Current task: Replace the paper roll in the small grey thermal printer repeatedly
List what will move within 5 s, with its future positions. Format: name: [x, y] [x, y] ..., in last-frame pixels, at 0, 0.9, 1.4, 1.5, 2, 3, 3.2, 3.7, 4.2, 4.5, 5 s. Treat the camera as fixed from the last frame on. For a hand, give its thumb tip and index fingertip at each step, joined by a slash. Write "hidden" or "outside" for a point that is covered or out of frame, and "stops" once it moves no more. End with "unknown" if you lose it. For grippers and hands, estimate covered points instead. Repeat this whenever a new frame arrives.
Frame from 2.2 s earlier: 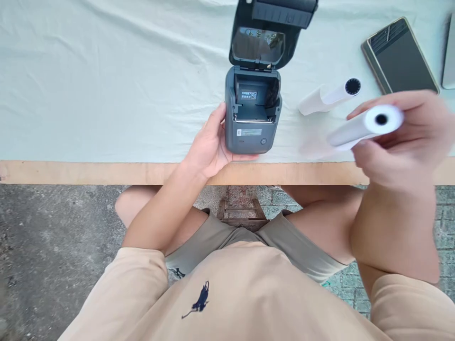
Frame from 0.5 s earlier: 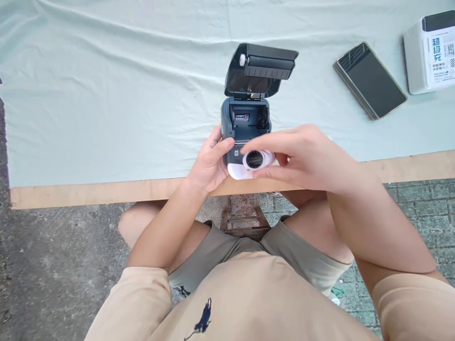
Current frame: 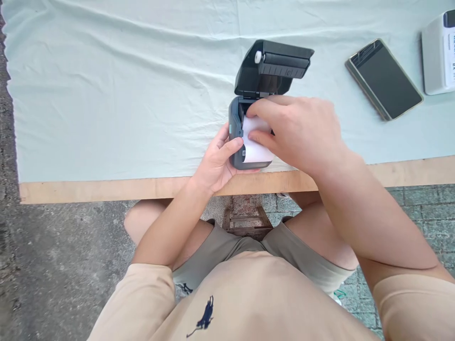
small grey thermal printer: [249, 127] [253, 126] [253, 128] [253, 129] [251, 130] [239, 123] [249, 126] [250, 126] [249, 124] stops
paper roll with wide black core: [256, 128] [255, 148] [256, 150] [256, 151] [252, 152] [239, 116] [250, 123] [256, 126] [338, 80] [318, 105] [318, 105]
paper roll with narrow core: [314, 161] [314, 161] [314, 161] [314, 161] [314, 161] [314, 161] [314, 161] [314, 161] [314, 161] [314, 161] [327, 139]
left hand: [250, 130]/[243, 123] [258, 143]/[243, 124] [260, 146]/[242, 122] [256, 140]/[243, 121] [225, 121]/[243, 118] [218, 119]/[241, 118] [225, 121]/[244, 120] [232, 119]/[248, 122] [247, 130]/[245, 127] stops
right hand: [256, 130]/[250, 122] [277, 93]/[274, 75] [259, 135]/[243, 102] [259, 137]/[242, 103] [256, 140]/[244, 109] [272, 109]/[272, 116] [262, 116]/[255, 113] [264, 132]/[263, 129] [335, 108]/[348, 77] [348, 121]/[348, 99] [310, 148]/[312, 140]

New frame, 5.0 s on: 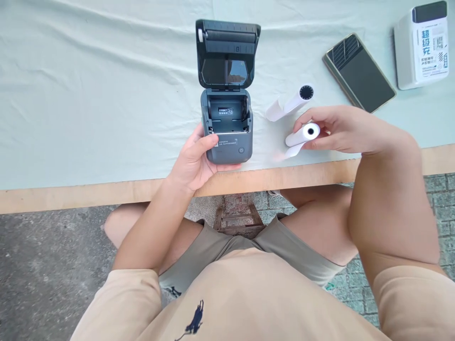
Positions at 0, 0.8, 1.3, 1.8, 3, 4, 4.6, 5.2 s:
paper roll with narrow core: [302, 135] [232, 114] [226, 116] [224, 119] [221, 146] [223, 120] [220, 116] [227, 99]
left hand: [222, 129]/[224, 114] [230, 136]/[224, 120] [232, 141]/[223, 121] [226, 136]/[222, 121] [218, 125]/[225, 121] [207, 114]/[230, 118] [206, 113]/[228, 120] [224, 128]/[224, 121]
right hand: [291, 145]/[293, 137] [248, 126]/[238, 110] [239, 123]/[237, 107] unknown

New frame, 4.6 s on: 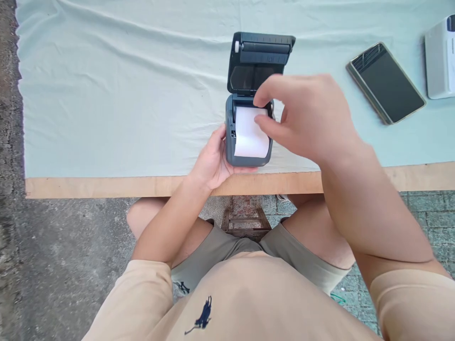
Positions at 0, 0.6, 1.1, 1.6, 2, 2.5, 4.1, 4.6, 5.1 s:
paper roll with wide black core: [319, 106] [319, 106] [319, 106] [319, 106] [341, 91] [260, 122] [254, 122] [254, 149] [253, 152]
paper roll with narrow core: [251, 120] [275, 105] [374, 88] [357, 105] stops
left hand: [230, 116]/[247, 124] [249, 131]/[244, 124] [249, 129]/[245, 124] [250, 131]/[244, 124] [250, 131]/[245, 123] [250, 129]/[244, 120] [256, 145]/[243, 124] [255, 144]/[244, 124] [230, 117]/[249, 118]
right hand: [255, 121]/[262, 113] [281, 125]/[264, 116] [347, 101]/[366, 84] [314, 114]/[324, 87] [322, 104]/[326, 90] [263, 128]/[253, 119] unknown

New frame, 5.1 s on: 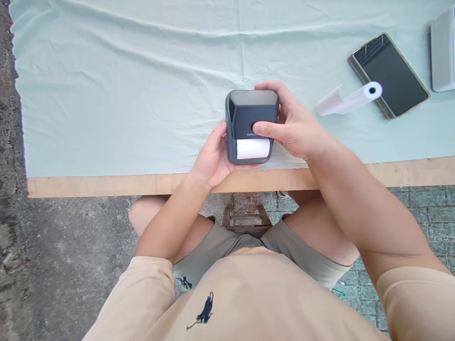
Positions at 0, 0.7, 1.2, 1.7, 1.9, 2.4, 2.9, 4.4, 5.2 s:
small grey thermal printer: [252, 127] [253, 125] [251, 124] [249, 121] [250, 123] [248, 122] [247, 118] [248, 121] [250, 122]
paper roll with wide black core: [252, 149] [256, 147] [250, 146] [249, 116] [255, 121] [284, 95] [306, 109] [303, 121] [303, 121]
paper roll with narrow core: [360, 97] [360, 97] [360, 97] [360, 97] [360, 97] [360, 97] [360, 97] [264, 112] [252, 117]
left hand: [229, 114]/[248, 114] [222, 120]/[246, 114] [229, 115]/[249, 116] [226, 115]/[244, 116] [228, 115]/[246, 120] [221, 111]/[247, 118] [226, 112]/[246, 114] [224, 116]/[241, 111] [253, 135]/[242, 119]
right hand: [245, 132]/[250, 99] [238, 133]/[251, 96] [263, 150]/[256, 92] [285, 23]/[303, 82] [254, 122]/[263, 121] [278, 114]/[275, 101] [287, 121]/[296, 110] [258, 122]/[249, 109] [267, 106]/[264, 109]

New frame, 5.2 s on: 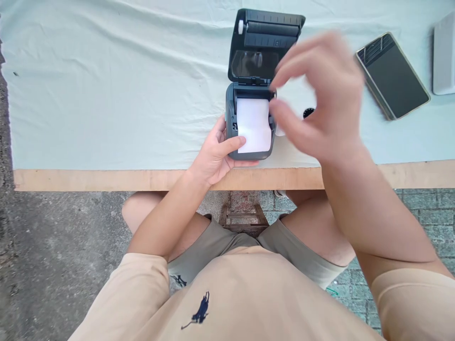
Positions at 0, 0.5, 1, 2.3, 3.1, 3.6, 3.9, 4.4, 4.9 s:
paper roll with wide black core: [301, 117] [301, 117] [301, 117] [301, 117] [301, 117] [301, 117] [301, 117] [306, 145] [263, 161]
paper roll with narrow core: [252, 113] [256, 144] [254, 145] [254, 112] [322, 62] [348, 96] stops
left hand: [253, 131]/[242, 115] [254, 134]/[242, 110] [229, 111]/[247, 108] [224, 110]/[246, 111] [223, 109]/[247, 113] [234, 109]/[247, 113] [232, 107]/[248, 111] [237, 112]/[246, 112] [240, 118]/[244, 111]
right hand: [269, 101]/[266, 103] [258, 119]/[251, 97] [257, 123]/[243, 99] [303, 43]/[307, 77] [308, 91]/[293, 66] [333, 114]/[350, 91] [314, 128]/[312, 117] [292, 155]/[317, 131] [267, 159]/[255, 148]

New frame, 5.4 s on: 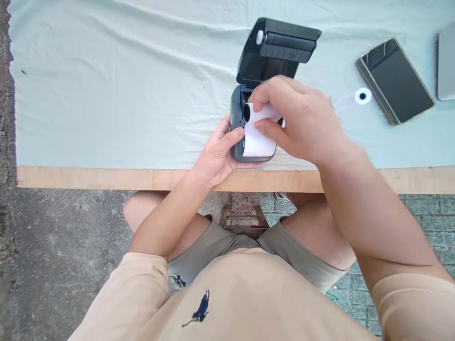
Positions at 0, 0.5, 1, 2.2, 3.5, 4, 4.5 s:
small grey thermal printer: [253, 119] [252, 118] [262, 117] [257, 121] [252, 119] [253, 119] [256, 120]
paper roll with wide black core: [261, 114] [254, 114] [262, 125] [257, 146] [275, 112] [294, 141] hidden
left hand: [249, 118]/[248, 114] [253, 124]/[246, 116] [261, 136]/[251, 119] [231, 110]/[249, 116] [232, 108]/[252, 117] [237, 108]/[254, 121] [246, 113]/[253, 123]
right hand: [264, 118]/[248, 118] [260, 132]/[261, 143] [257, 106]/[267, 59] [272, 147]/[272, 69] [273, 127]/[260, 106] [287, 145]/[283, 134] unknown

